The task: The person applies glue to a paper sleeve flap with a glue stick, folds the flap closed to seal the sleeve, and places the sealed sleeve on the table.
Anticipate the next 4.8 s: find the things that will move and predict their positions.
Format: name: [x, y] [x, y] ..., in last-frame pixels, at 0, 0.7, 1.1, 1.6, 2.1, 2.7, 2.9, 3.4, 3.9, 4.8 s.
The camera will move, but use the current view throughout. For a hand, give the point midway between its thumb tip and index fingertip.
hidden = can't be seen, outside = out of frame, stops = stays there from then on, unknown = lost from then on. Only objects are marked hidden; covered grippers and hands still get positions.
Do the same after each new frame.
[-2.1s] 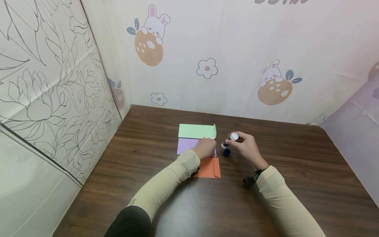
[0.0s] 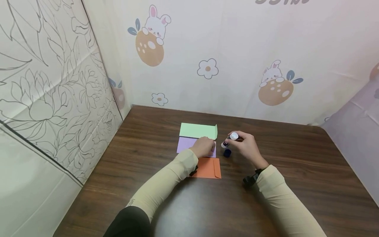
left hand: [218, 153] [218, 152] [218, 151] [217, 150] [217, 153] [218, 153] [219, 152] [215, 147] [211, 140] [209, 134]

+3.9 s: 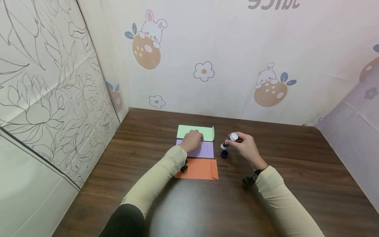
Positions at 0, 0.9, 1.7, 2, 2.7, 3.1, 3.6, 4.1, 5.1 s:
glue stick: [229, 142] [228, 141] [229, 140] [229, 141] [227, 137] [226, 133] [222, 127] [217, 121] [212, 123]
right hand: [233, 139] [232, 139] [233, 138] [233, 138] [232, 135] [230, 131] [225, 126] [221, 120] [215, 123]

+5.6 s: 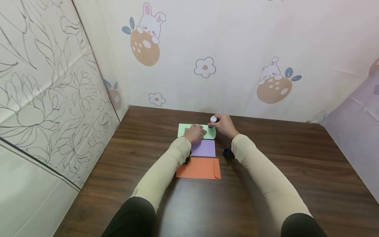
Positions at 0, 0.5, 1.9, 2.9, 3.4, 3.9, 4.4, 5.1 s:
glue stick: [212, 123] [212, 125] [214, 125] [212, 122] [212, 127] [213, 132] [214, 123] [213, 122]
right hand: [215, 124] [216, 125] [218, 126] [216, 122] [216, 127] [216, 132] [218, 125] [217, 122]

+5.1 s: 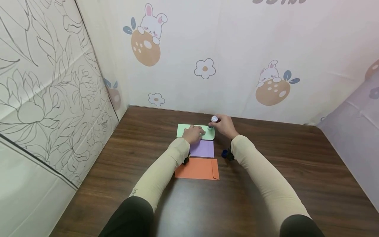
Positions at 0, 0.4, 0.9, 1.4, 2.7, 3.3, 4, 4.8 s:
glue stick: [213, 122] [212, 123] [212, 128] [212, 132] [212, 125] [213, 131] [217, 130] [219, 126]
right hand: [216, 123] [216, 123] [215, 128] [215, 132] [215, 126] [216, 131] [220, 130] [223, 126]

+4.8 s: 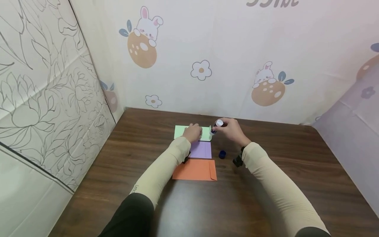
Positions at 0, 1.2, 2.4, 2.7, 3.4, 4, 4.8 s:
left hand: [206, 136] [217, 129] [217, 131] [216, 131] [214, 136] stops

